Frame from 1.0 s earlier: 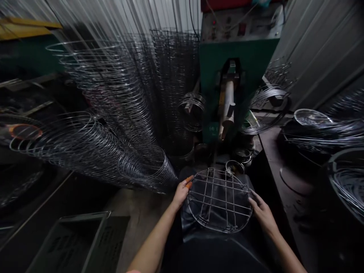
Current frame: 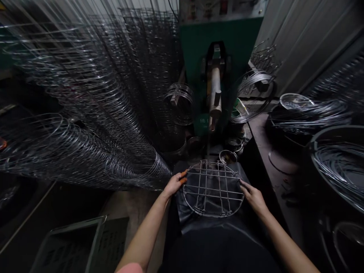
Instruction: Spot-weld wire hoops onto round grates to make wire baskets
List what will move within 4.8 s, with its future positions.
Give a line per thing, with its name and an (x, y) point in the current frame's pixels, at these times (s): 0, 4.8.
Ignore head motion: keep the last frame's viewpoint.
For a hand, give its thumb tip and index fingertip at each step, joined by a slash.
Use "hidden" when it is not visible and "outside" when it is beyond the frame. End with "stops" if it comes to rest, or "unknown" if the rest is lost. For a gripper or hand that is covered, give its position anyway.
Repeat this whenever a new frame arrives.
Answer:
round wire grate basket: (213, 190) (215, 179)
left hand: (188, 181)/(189, 173) (191, 130)/(191, 121)
right hand: (240, 187)/(237, 181) (252, 125)/(253, 127)

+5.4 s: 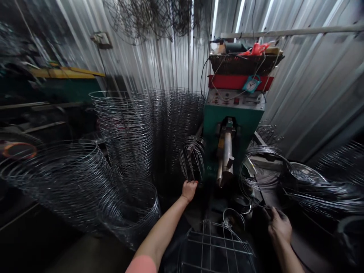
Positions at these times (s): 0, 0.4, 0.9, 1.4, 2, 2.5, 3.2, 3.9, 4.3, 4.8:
round wire grate basket: (216, 252) (216, 252) (216, 252) (216, 252) (216, 267) (214, 269) (214, 272) outside outside outside
wire hoop: (192, 162) (190, 165) (182, 160) (216, 269) (217, 272) (216, 272) outside hidden hidden hidden
wire hoop: (257, 190) (275, 204) (315, 236) (221, 269) (217, 272) (216, 272) outside hidden hidden hidden
round grate with parallel wires: hidden hidden hidden hidden hidden hidden hidden (147, 218) (215, 269) outside
left hand: (195, 185)/(197, 183) (195, 189)/(196, 189) (183, 159)/(187, 150) (181, 233)/(184, 227) (183, 250)/(184, 233) (181, 251)/(183, 235) outside/(180, 240) (122, 224)/(118, 197) (181, 237)/(184, 222) (183, 250)/(184, 233)

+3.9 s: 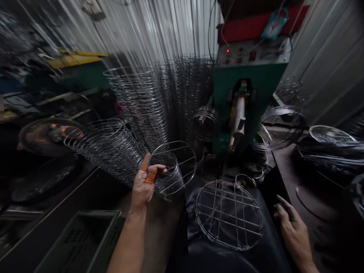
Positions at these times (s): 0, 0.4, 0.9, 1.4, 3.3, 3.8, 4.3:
round grate with parallel wires: (172, 168) (227, 201) (228, 211) (229, 212) hidden hidden (225, 211)
left hand: (156, 168)/(149, 154) (200, 181)/(201, 174) (202, 193)/(202, 184) (203, 197)/(201, 185) unknown
right hand: (276, 206)/(276, 196) (263, 199)/(259, 190) (261, 206)/(257, 197) (260, 210)/(257, 200) outside unknown

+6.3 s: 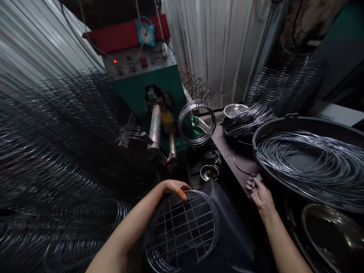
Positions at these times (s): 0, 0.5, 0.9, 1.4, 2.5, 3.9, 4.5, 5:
round wire grate basket: (182, 231) (169, 250) (107, 222) (164, 193) (167, 174) (153, 168) (154, 183) (163, 186)
small metal pieces: (256, 180) (238, 191) (219, 206) (181, 200) (171, 174) hidden hidden (174, 184)
left hand: (185, 202)/(193, 197) (170, 227)/(178, 198) (119, 231)/(103, 180) (171, 205)/(163, 174) (167, 184)/(159, 159) (155, 181)/(142, 155) (156, 194)/(142, 172) (167, 197)/(159, 171)
right hand: (252, 177)/(253, 177) (237, 183)/(237, 183) (218, 204)/(218, 199) (174, 208)/(179, 209) (171, 176)/(168, 177) unknown

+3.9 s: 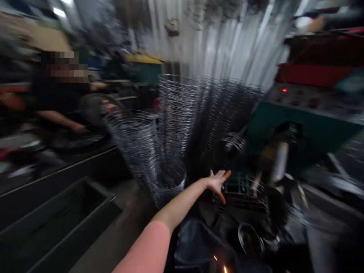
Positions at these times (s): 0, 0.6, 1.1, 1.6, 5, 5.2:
round wire grate basket: (242, 197) (238, 213) (244, 228) (251, 227) (238, 224) (242, 227)
small metal pieces: hidden hidden (250, 236) (249, 233) (250, 229) (254, 239)
left hand: (228, 204)/(232, 171) (223, 218)/(227, 186) (237, 241)/(247, 207) (236, 234)/(246, 202) (234, 240)/(238, 203) (233, 240)/(238, 201)

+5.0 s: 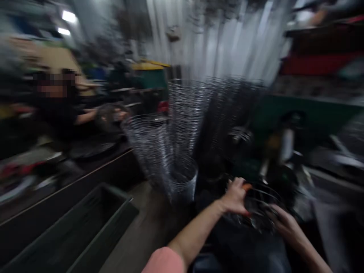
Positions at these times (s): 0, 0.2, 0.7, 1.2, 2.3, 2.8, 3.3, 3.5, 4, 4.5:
round wire grate basket: (257, 206) (262, 208) (266, 210) (271, 205) (267, 184) (265, 188) (257, 189) (255, 198) (258, 205) (265, 204)
small metal pieces: (270, 209) (273, 216) (272, 216) (271, 207) (294, 261) (294, 259) (294, 256) (279, 227) (266, 213) (270, 210)
left hand: (255, 219)/(255, 189) (255, 220)/(254, 187) (257, 219)/(255, 187) (258, 209)/(257, 181) (259, 193)/(254, 168) (256, 196)/(247, 166) (249, 199)/(239, 173) (248, 206)/(243, 178) (253, 214)/(258, 186) (258, 210)/(262, 184)
right hand: (264, 206)/(262, 205) (271, 218)/(263, 208) (272, 219)/(265, 215) (268, 207)/(267, 208) (291, 254)/(290, 253) unknown

